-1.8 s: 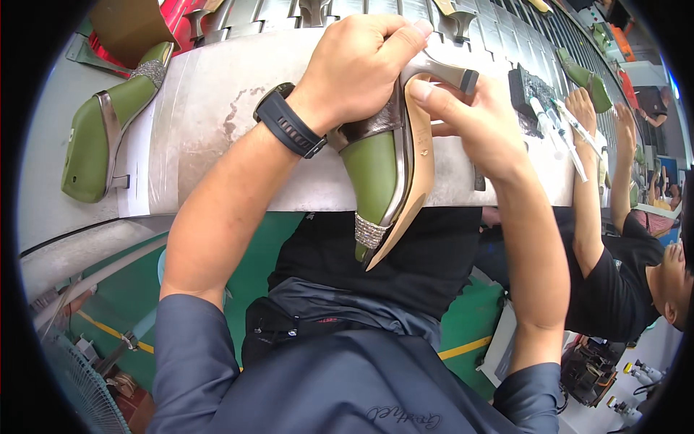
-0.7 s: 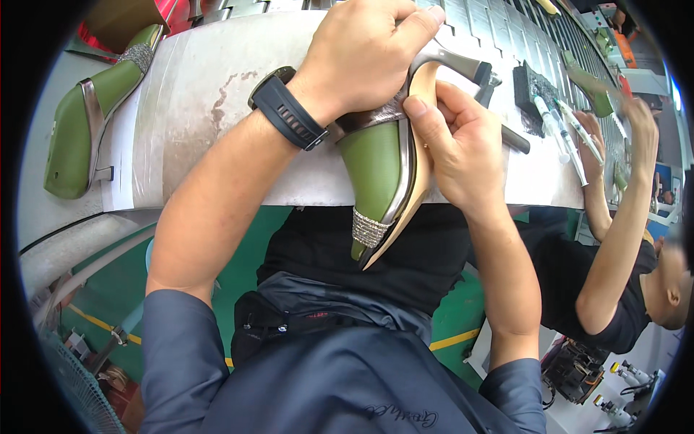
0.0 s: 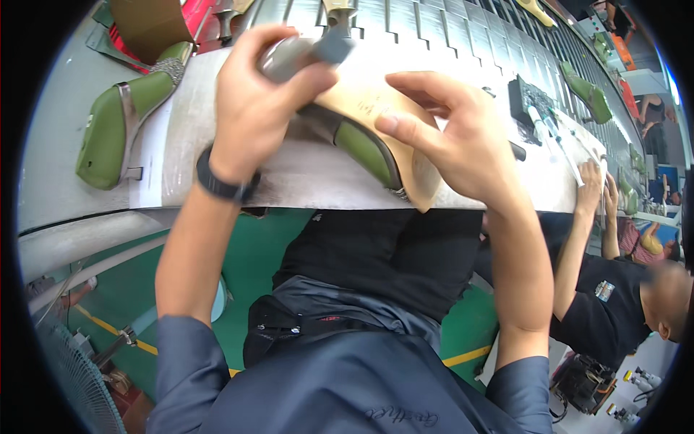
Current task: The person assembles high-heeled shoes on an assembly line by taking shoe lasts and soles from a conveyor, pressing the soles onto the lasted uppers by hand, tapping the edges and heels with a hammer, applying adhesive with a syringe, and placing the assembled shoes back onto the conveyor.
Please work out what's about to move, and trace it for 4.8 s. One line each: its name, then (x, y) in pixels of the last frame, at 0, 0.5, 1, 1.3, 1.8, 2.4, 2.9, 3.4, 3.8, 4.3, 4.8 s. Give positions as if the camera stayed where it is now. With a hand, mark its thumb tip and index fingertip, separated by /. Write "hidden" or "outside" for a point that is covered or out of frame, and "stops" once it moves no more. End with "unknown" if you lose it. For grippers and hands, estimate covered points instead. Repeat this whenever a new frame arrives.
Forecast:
high-heeled shoe on green last: (358, 119) (343, 143) (346, 147) (348, 151) (355, 146) (368, 142) (375, 138) (408, 139) stops
cobbler's hammer: (516, 150) (516, 150) (516, 150) (516, 150) (516, 150) (516, 150) (516, 150) (509, 171) (541, 93) (519, 141) (445, 224)
left hand: (338, 83)/(308, 36) (340, 197)/(320, 130) (349, 214)/(325, 153) (350, 215)/(333, 164) (361, 236)/(343, 164) (357, 179)/(336, 158) (366, 172)/(357, 127) (400, 171)/(439, 86) (393, 176)/(442, 89) (399, 173)/(442, 88) (401, 174)/(440, 82)
right hand: (385, 116)/(396, 80) (365, 167)/(364, 105) (366, 175)/(365, 124) (371, 183)/(370, 130) (391, 181)/(377, 125) (404, 175)/(393, 113) (444, 137)/(454, 80) (488, 153)/(482, 118) (500, 90)/(481, 82) (484, 153)/(476, 120) (404, 214)/(428, 174)

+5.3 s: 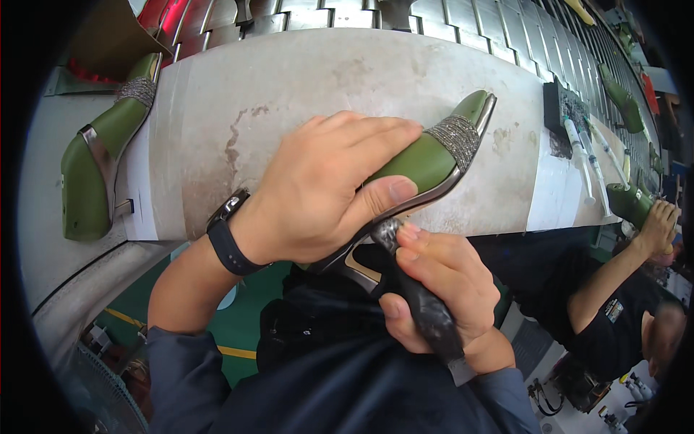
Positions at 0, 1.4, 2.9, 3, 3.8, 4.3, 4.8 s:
high-heeled shoe on green last: (396, 179) (587, 180) (380, 224) (384, 195) (363, 191) stops
cobbler's hammer: (423, 302) (624, 301) (488, 340) (479, 335) (461, 300) (481, 328) (444, 385)
left hand: (402, 183)/(417, 122) (568, 279)/outside (400, 280)/(382, 270) (385, 253)/(386, 249) (389, 266)/(387, 277) (391, 267)/(393, 279) (389, 272)/(371, 265)
right hand: (385, 288)/(408, 249) (594, 251)/(607, 182) (449, 325)/(445, 294) (447, 315)/(446, 287) (472, 309)/(450, 277) (441, 335)/(443, 299) (398, 363)/(400, 339)

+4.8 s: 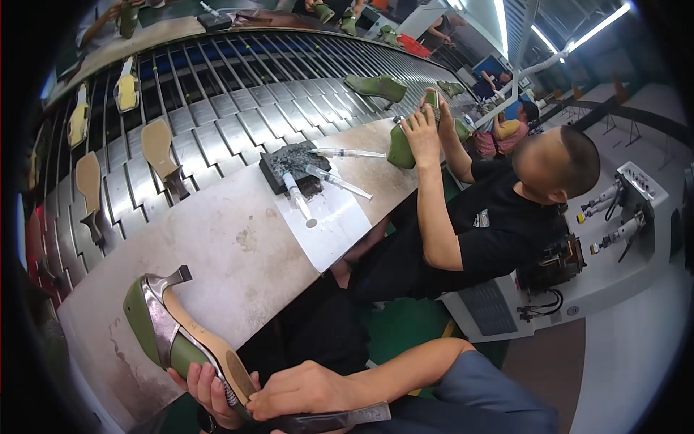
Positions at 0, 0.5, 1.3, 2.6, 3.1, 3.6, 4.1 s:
high-heeled shoe on green last: (182, 339) (182, 332) (203, 339) (172, 335) (144, 363) (174, 327) (260, 103)
cobbler's hammer: (323, 420) (302, 376) (237, 298) (273, 333) (239, 279) (259, 271) (259, 271)
left hand: (249, 376)/(216, 379) (247, 365)/(230, 373) (263, 384)/(262, 390) (233, 359)/(211, 364) (197, 410)/(125, 385) (115, 373)/(112, 326) (173, 338)/(175, 353)
right hand: (278, 426)/(260, 410) (281, 396)/(259, 372) (207, 316)/(197, 301) (243, 365)/(228, 342) (244, 272)/(222, 249) (245, 295)/(198, 302) (263, 87)/(274, 86)

